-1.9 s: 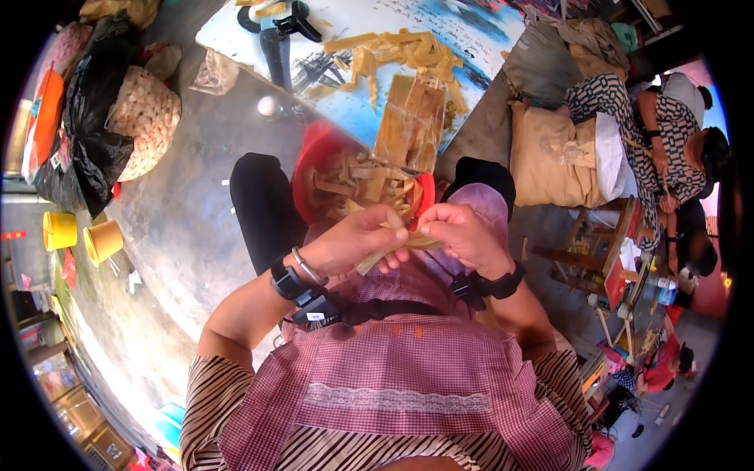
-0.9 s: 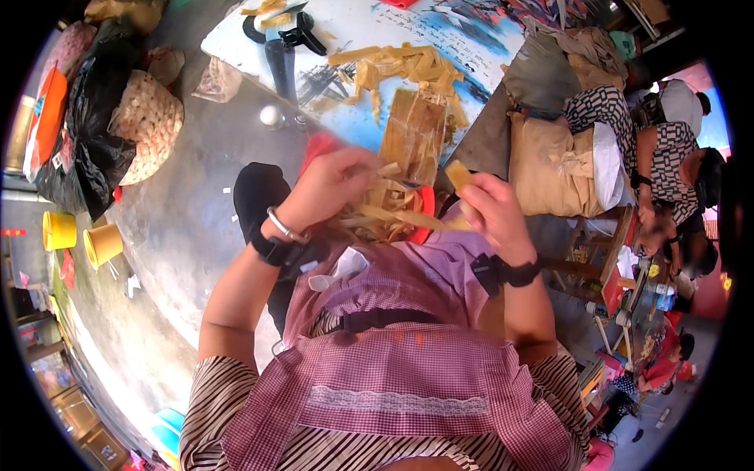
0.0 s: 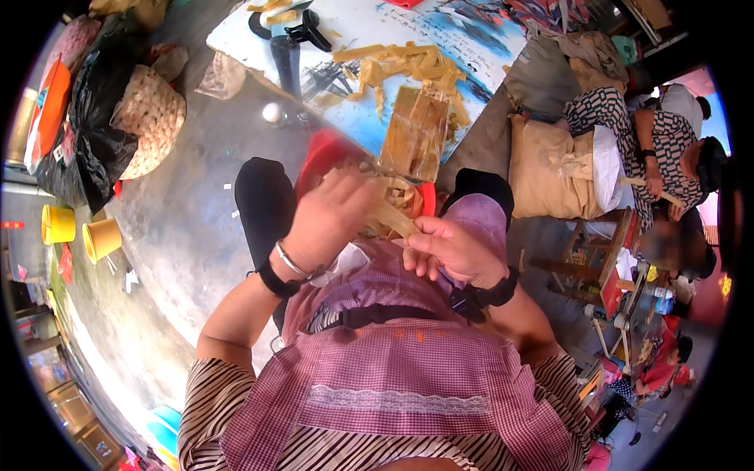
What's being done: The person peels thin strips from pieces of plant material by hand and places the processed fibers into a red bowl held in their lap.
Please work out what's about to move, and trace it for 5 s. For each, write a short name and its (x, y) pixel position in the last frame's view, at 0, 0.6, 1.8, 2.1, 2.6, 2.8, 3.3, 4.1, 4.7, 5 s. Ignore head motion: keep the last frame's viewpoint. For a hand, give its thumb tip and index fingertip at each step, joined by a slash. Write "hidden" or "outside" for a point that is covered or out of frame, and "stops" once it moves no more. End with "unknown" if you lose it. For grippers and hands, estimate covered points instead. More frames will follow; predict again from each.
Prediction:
tan plant fiber strip: (396, 219) (399, 246) (411, 243) (419, 236) (408, 253) (412, 249) (432, 186) (403, 226) stops
left hand: (364, 211)/(379, 190) (388, 215)/(401, 205) (405, 239)/(406, 227) (394, 233)/(395, 228) (413, 239)/(409, 246) (407, 237)/(400, 240) (388, 186)/(386, 182) (373, 214)/(391, 192) (390, 217)/(402, 211) (384, 221)/(398, 211)
right hand: (413, 239)/(400, 244) (396, 245)/(392, 225) (417, 237)/(402, 240) (444, 232)/(438, 234) (420, 243)/(419, 250) (423, 240)/(423, 247) (454, 196)/(452, 195) (418, 225)/(406, 227) (401, 248)/(394, 229) (423, 234)/(410, 226)

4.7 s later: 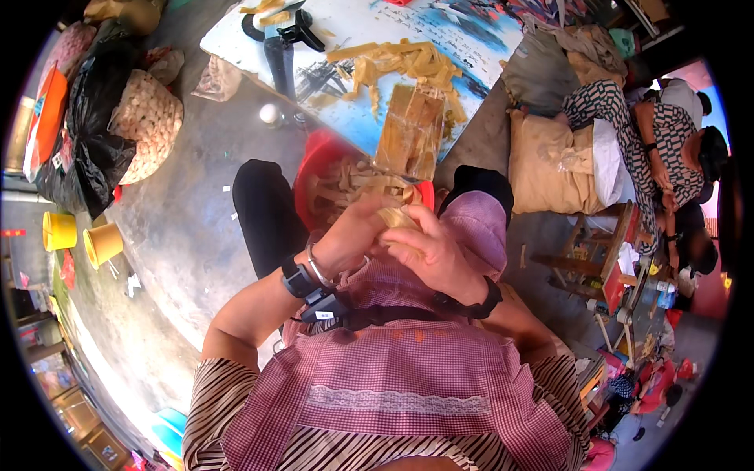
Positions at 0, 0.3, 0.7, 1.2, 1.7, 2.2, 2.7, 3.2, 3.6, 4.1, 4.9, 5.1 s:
tan plant fiber strip: (398, 221) (402, 223) (408, 223) (410, 234) (411, 231) (416, 254) (403, 241) (405, 245) (413, 227) (406, 247) (442, 216) (449, 214)
left hand: (387, 216)/(400, 210) (382, 220)/(395, 210) (396, 232)/(401, 219) (400, 234)/(405, 217) (399, 232)/(399, 215) (384, 216)/(383, 213) (381, 224)/(379, 223) (391, 237)/(387, 236) (382, 232)/(382, 223) (394, 246)/(390, 239) (386, 192)/(388, 190) (389, 200)/(391, 199)
right hand: (399, 247)/(391, 229) (421, 233)/(408, 225) (413, 236)/(410, 214) (421, 233)/(404, 224) (424, 224)/(406, 216) (430, 223)/(420, 217) (425, 236)/(423, 232) (420, 243)/(416, 240) (431, 230)/(426, 232) (414, 247)/(412, 251) (502, 225)/(466, 208) (507, 235)/(474, 211)

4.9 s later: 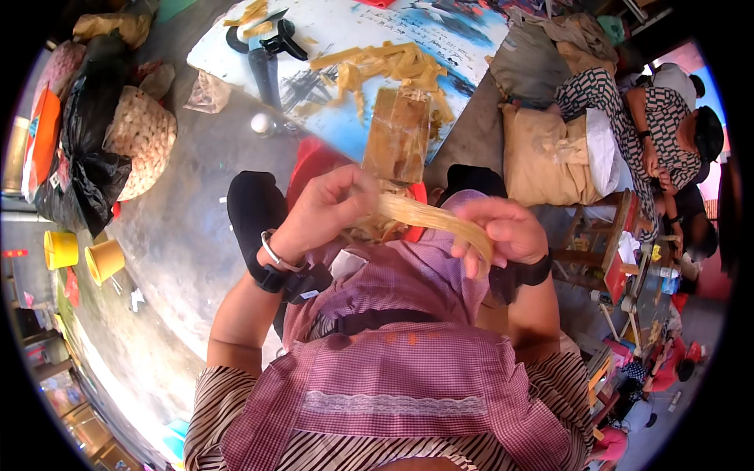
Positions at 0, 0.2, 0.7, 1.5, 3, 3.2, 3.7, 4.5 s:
tan plant fiber strip: (431, 218) (438, 215) (413, 174) (395, 220) (401, 249) (397, 230) (394, 224) (406, 234)
left hand: (374, 197)/(376, 195) (378, 204)/(379, 203) (380, 166)/(378, 165) (351, 216)/(369, 194) (392, 244)/(400, 234) (393, 236)/(395, 225) (382, 231)/(384, 214) (371, 236)/(366, 233)
right hand: (492, 223)/(455, 209) (498, 233)/(462, 211) (435, 171)/(434, 179) (409, 208)/(397, 208) (411, 231)/(401, 219) (401, 238)/(395, 216) (398, 233)/(391, 225) (443, 227)/(436, 220)

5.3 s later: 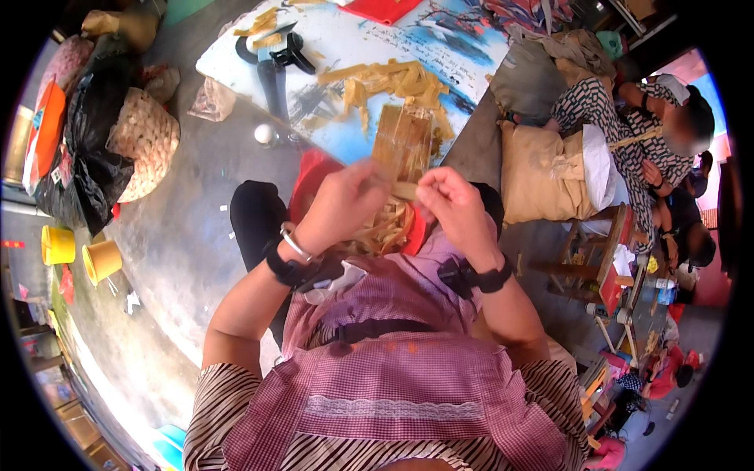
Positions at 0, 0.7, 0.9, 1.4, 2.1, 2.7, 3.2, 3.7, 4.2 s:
tan plant fiber strip: hidden hidden hidden hidden (401, 256) (391, 242) (382, 232) (387, 234) (392, 224)
left hand: (385, 185)/(384, 179) (347, 213)/(351, 215) (340, 226)/(341, 220) (371, 230)/(368, 226) (388, 265)/(398, 248) (367, 239)/(382, 211) (370, 220)/(384, 205) (377, 218)/(386, 208) (368, 216)/(377, 211)
right hand: (420, 190)/(421, 186) (458, 93)/(455, 77) (469, 128)/(466, 115) (475, 202)/(472, 198) (410, 269)/(405, 249) (412, 252)/(403, 259) (387, 262)/(379, 242) (386, 255)/(380, 232) (416, 219)/(399, 214)

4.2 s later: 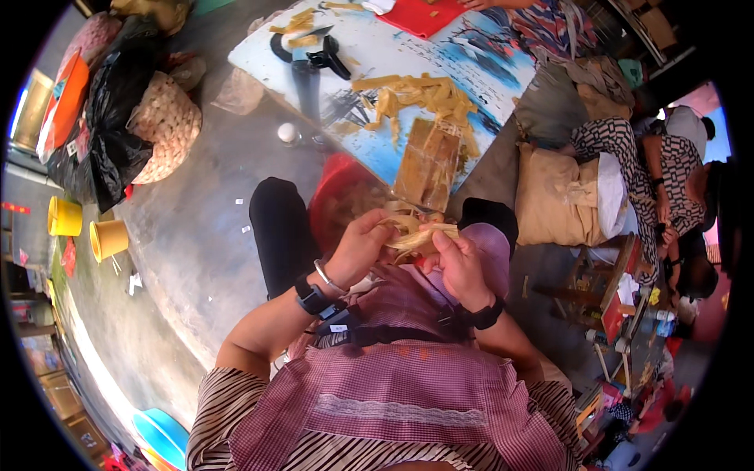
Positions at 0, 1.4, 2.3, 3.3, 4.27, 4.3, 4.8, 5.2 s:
tan plant fiber strip: (413, 235) (436, 243) (410, 262) (410, 252) (411, 266) (412, 266) (414, 281) (416, 271)
left hand: (391, 225)/(400, 221) (412, 248)/(418, 229) (400, 258)/(408, 247) (394, 242)/(400, 239) (383, 260)/(381, 261) (386, 261)/(383, 262) (418, 264)/(414, 272) (410, 265)/(399, 264)
right hand: (438, 233)/(422, 226) (453, 240)/(445, 233) (426, 256)/(414, 241) (418, 256)/(400, 253) (435, 276)/(429, 281) (438, 278)/(430, 279) (420, 274)/(421, 283) (432, 270)/(434, 278)

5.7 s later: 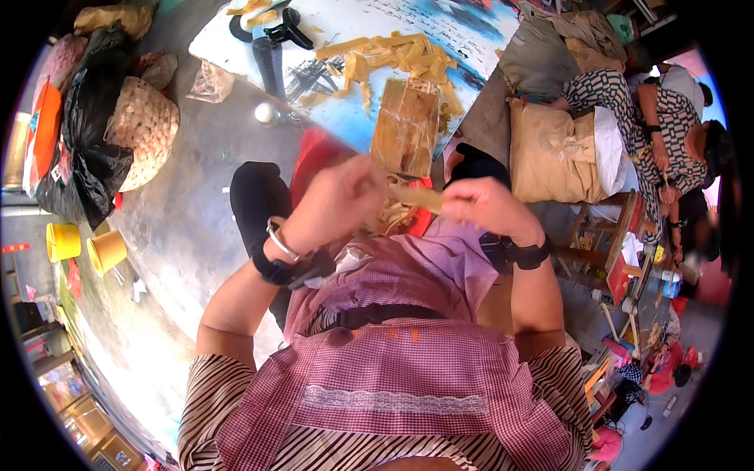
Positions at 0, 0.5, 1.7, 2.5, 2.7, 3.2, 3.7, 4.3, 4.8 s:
tan plant fiber strip: (417, 198) (436, 168) (409, 226) (398, 230) (397, 228) (407, 226) (398, 242) (406, 235) (438, 154)
left hand: (381, 190)/(376, 190) (350, 168)/(358, 156) (397, 234)/(405, 219) (383, 223)/(390, 214) (391, 235)/(394, 218) (377, 234)/(370, 228) (383, 222)/(391, 230) (389, 230)/(381, 231) (353, 155)/(362, 142)
right hand: (445, 209)/(442, 211) (454, 176)/(446, 179) (419, 223)/(408, 218) (407, 237)/(389, 235) (399, 227)/(389, 234) (443, 232)/(436, 231) (424, 242)/(418, 242) (427, 235)/(423, 238) (453, 168)/(451, 174)

